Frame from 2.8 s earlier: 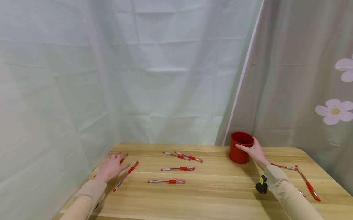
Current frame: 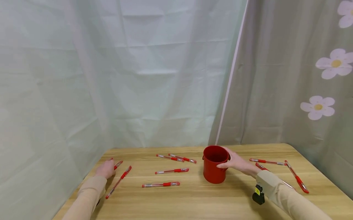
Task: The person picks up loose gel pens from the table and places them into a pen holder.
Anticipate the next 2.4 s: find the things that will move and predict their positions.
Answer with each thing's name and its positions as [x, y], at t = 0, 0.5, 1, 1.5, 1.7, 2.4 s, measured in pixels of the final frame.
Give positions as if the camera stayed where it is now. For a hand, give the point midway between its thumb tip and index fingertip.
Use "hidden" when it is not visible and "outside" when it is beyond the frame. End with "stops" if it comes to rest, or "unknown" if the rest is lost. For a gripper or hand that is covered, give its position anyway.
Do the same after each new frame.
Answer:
red bucket-shaped pen holder: [215, 164] [214, 167] [213, 170] stops
red gel pen: [115, 167] [114, 164] [116, 157] [123, 151] [128, 149] [141, 144]
left hand: [107, 170] [105, 168] [108, 160] [113, 154] [118, 151] [134, 145]

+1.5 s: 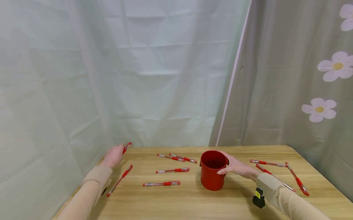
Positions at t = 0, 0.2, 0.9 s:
red gel pen: [124, 150] [129, 148] [142, 143]
left hand: [115, 153] [120, 150] [135, 144]

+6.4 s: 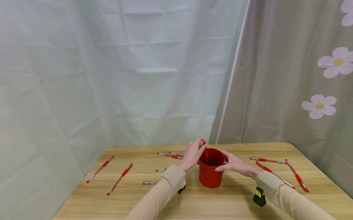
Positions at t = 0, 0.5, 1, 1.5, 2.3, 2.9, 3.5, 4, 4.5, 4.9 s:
left hand: [201, 145] [200, 145] [200, 146] [200, 146] [189, 141] [183, 146] [180, 158] [179, 163] [180, 165] [179, 167]

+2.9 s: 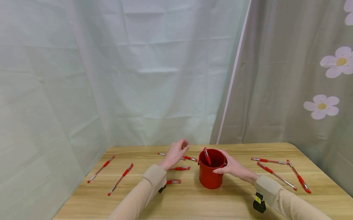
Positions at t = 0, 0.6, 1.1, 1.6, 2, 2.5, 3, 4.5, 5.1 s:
red gel pen: [174, 169] [174, 169] [174, 169] [174, 169] [174, 169] [183, 170] [183, 170] [179, 166] [177, 164]
left hand: [184, 147] [181, 159] [180, 164] [180, 166] [180, 167] [177, 169] [176, 170] [173, 165] [170, 160]

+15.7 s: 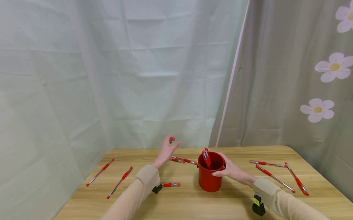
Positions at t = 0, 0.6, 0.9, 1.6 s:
left hand: [172, 141] [159, 143] [158, 145] [150, 151]

